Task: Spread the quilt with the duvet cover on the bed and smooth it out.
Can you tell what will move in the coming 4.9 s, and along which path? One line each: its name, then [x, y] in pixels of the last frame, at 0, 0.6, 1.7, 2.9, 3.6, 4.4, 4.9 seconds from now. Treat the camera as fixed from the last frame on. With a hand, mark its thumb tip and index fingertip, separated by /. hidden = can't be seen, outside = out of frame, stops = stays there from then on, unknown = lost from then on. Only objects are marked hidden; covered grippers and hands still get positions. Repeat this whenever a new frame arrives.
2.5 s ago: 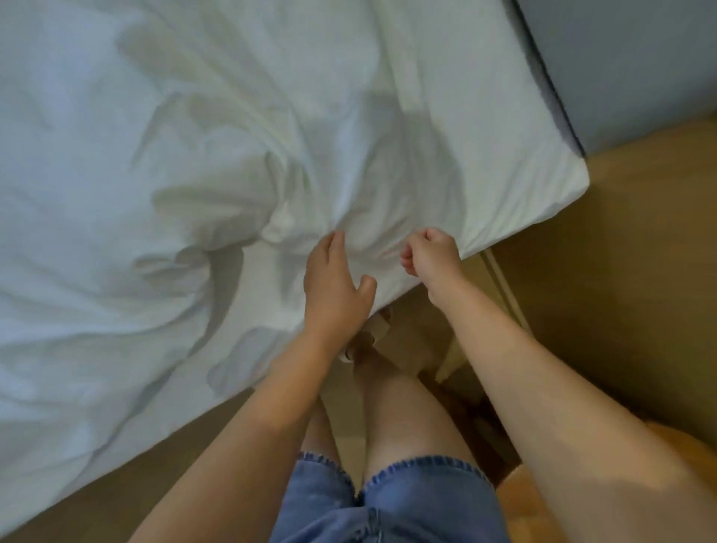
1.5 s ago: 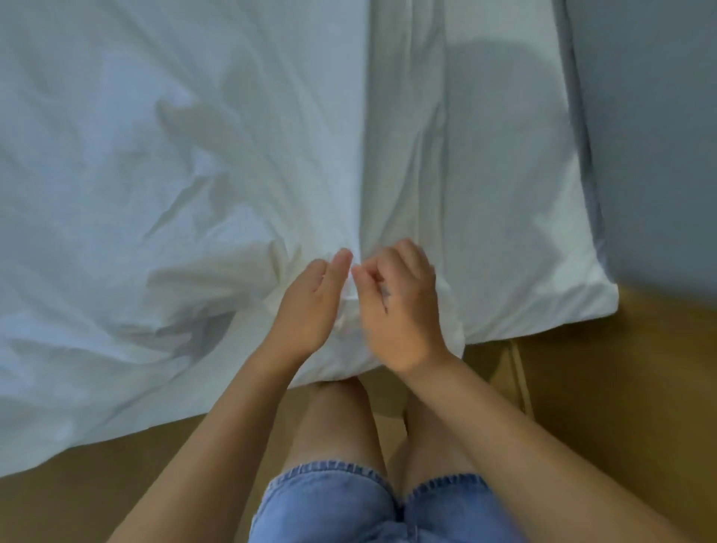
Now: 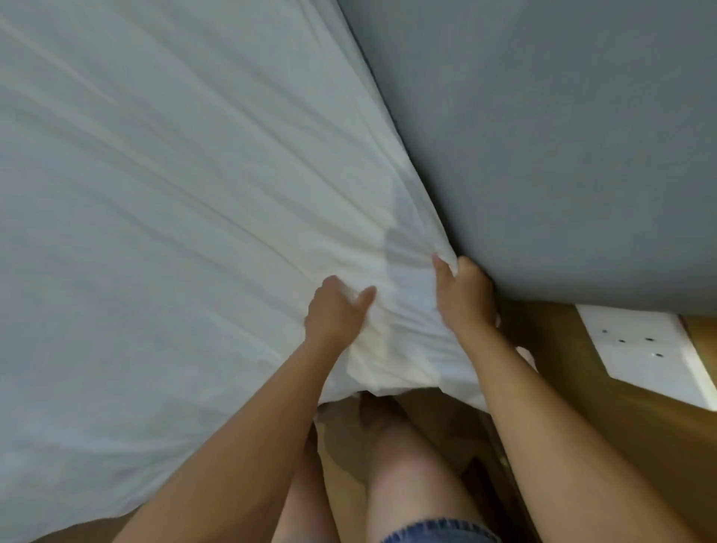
white quilt in duvet cover: [202, 235] [186, 218] [159, 88] [162, 174] [188, 235] [166, 275] [139, 295]
left hand: [370, 284]/[336, 281] [335, 261]/[314, 264] [271, 96]/[269, 71] [287, 198]/[265, 163] [249, 351]/[262, 347] [223, 377]/[224, 369] [173, 394]/[173, 390]
right hand: [437, 253]/[443, 283] [419, 264]/[434, 242] [301, 40]/[322, 41] [307, 133]/[327, 139] [289, 343]/[283, 310] [279, 328]/[278, 340] [257, 349]/[255, 348]

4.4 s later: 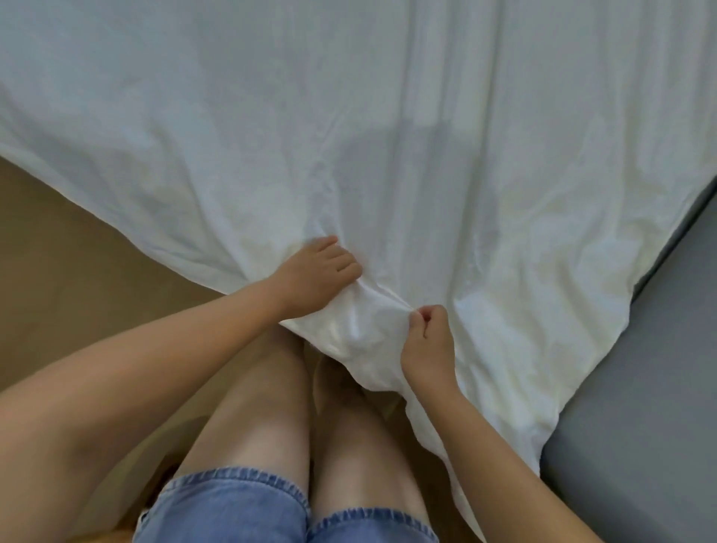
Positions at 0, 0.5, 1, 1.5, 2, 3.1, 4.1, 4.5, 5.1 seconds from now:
white quilt in duvet cover: [403, 168] [377, 160] [313, 155] [265, 175] [333, 206] [368, 255] [359, 235] [311, 181] [127, 81]
left hand: [329, 276]/[341, 275] [305, 255]/[302, 248] [220, 212]/[221, 233] [206, 270]/[207, 268] [280, 302]/[296, 302] [324, 359]/[321, 351] [268, 312]/[263, 314] [141, 227]/[183, 234] [87, 193]/[104, 205]
right hand: [418, 309]/[411, 318] [386, 300]/[383, 295] [271, 245]/[281, 254] [233, 247]/[232, 264] [340, 365]/[363, 325] [330, 351]/[354, 361] [381, 314]/[380, 326] [224, 262]/[240, 236] [81, 189]/[111, 194]

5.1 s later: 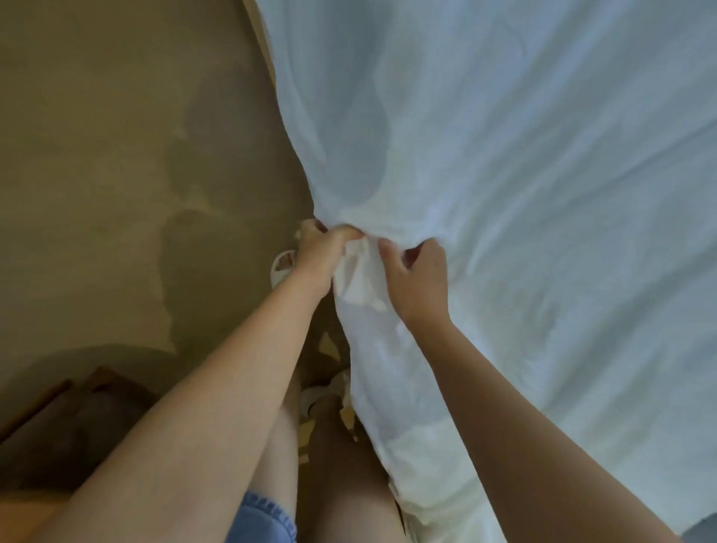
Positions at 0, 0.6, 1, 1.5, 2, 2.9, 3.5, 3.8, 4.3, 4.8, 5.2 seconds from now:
white quilt in duvet cover: [515, 213] [518, 132] [536, 139] [570, 154] [516, 139] outside outside outside outside outside outside
left hand: [370, 228]/[346, 220] [369, 112]/[363, 117] [366, 139]/[376, 126] [417, 151]/[411, 161] [328, 172]/[300, 165] outside outside outside outside outside outside
right hand: [383, 237]/[397, 255] [376, 176]/[391, 174] [421, 176]/[455, 209] [490, 196]/[499, 215] [401, 197]/[416, 215] [287, 30]/[307, 44] outside outside outside outside outside

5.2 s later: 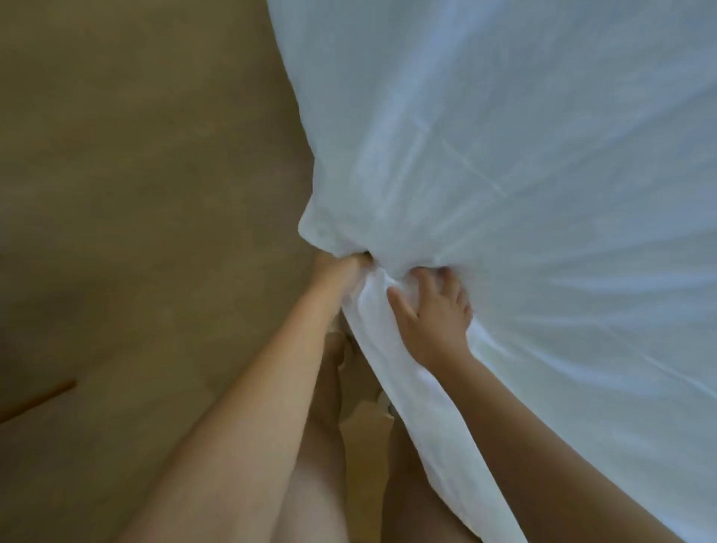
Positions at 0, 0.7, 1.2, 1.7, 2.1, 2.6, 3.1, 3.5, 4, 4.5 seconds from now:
white quilt in duvet cover: [521, 224] [482, 112] [485, 82] [500, 103] [527, 62] [487, 55] [506, 111] [513, 209] [516, 294] [604, 461]
left hand: [375, 260]/[371, 256] [280, 120]/[270, 114] [270, 92]/[303, 99] [342, 124]/[342, 137] [339, 115]/[353, 126] [272, 133]/[284, 132] [334, 165]/[351, 184] [353, 233]/[365, 263] [393, 303]/[380, 310] [539, 503]/[529, 501]
right hand: [394, 286]/[416, 262] [339, 150]/[386, 136] [391, 142]/[420, 121] [372, 157]/[385, 178] [383, 138]/[429, 159] [387, 141]/[407, 154] [407, 155]/[420, 166] [424, 342]/[448, 331] [460, 435]/[487, 414] outside

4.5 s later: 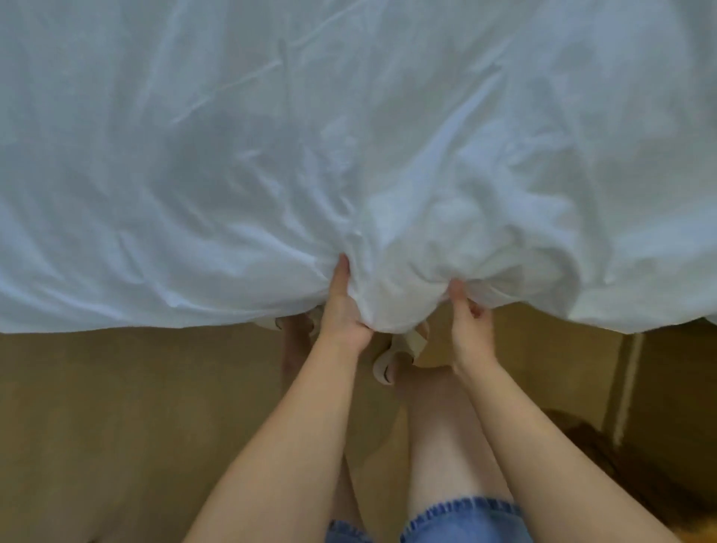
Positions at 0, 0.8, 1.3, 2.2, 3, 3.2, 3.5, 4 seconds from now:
white quilt in duvet cover: [358, 162] [545, 150] [629, 151] [639, 181] outside outside outside outside
left hand: [350, 247]/[376, 250] [526, 229]/[505, 247] [587, 299]/[568, 306] [570, 289]/[560, 294] outside/[714, 327] outside outside outside
right hand: [458, 278]/[452, 291] [650, 246]/[633, 237] outside outside/[681, 297] outside outside outside outside

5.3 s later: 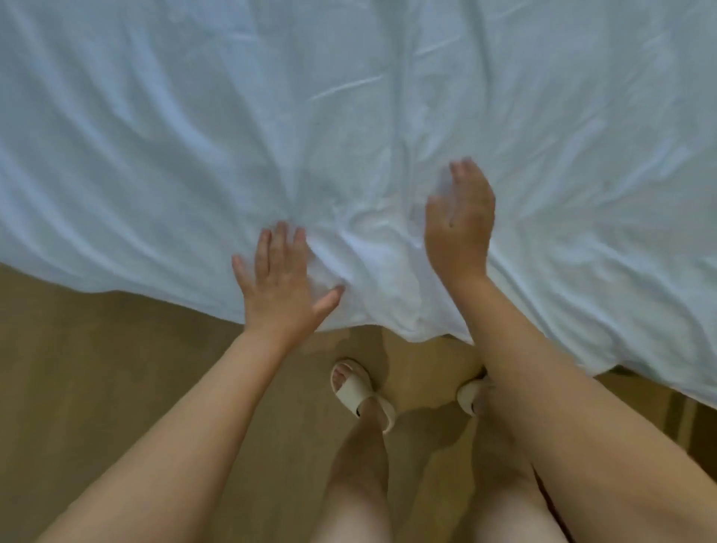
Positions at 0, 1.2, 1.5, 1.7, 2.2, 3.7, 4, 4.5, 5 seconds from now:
white quilt in duvet cover: [370, 157] [108, 72] outside outside outside outside outside outside outside
left hand: [340, 283]/[294, 224] [65, 230]/[78, 228] outside outside outside outside outside outside outside
right hand: [437, 198]/[454, 171] [152, 244]/[124, 209] [13, 224]/outside outside outside outside outside outside outside

